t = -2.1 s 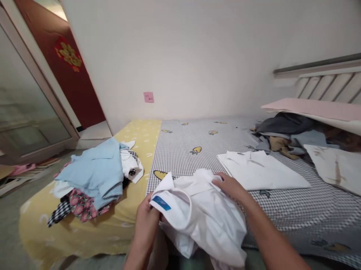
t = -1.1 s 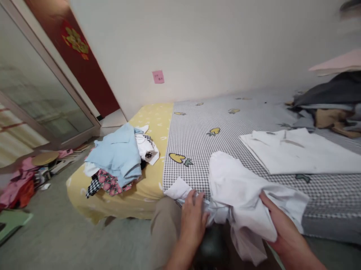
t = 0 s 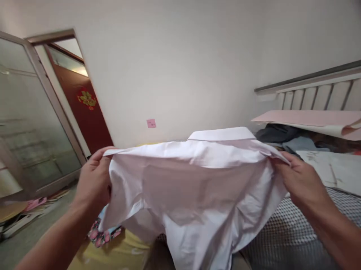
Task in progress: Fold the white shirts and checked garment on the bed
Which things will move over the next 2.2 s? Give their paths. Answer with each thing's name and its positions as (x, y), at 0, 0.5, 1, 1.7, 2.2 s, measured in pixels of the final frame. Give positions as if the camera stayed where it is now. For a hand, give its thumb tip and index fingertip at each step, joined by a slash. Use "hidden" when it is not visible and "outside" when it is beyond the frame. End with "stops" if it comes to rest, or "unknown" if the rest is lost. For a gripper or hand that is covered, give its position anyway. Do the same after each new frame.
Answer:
white long-sleeved collared shirt: (197, 194) (187, 199) (178, 203) (183, 211) (192, 217)

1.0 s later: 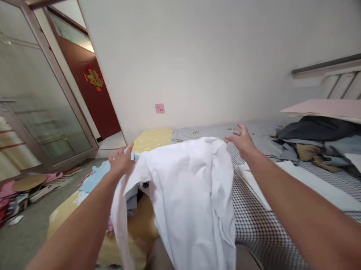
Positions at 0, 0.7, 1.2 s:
white long-sleeved collared shirt: (189, 202) (191, 207) (202, 216)
left hand: (141, 159)/(138, 149) (167, 240)/(161, 238) (158, 238)/(159, 239)
right hand: (224, 137)/(230, 130) (223, 239)/(228, 235) (282, 228)/(284, 230)

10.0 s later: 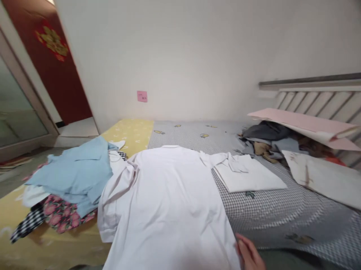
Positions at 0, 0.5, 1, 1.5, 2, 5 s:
white long-sleeved collared shirt: hidden (175, 212) (178, 197) (173, 188) (178, 183) hidden

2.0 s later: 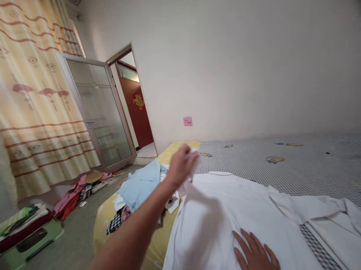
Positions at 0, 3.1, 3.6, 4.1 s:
white long-sleeved collared shirt: (234, 229) hidden outside outside
right hand: (239, 248)/(233, 233) outside outside outside

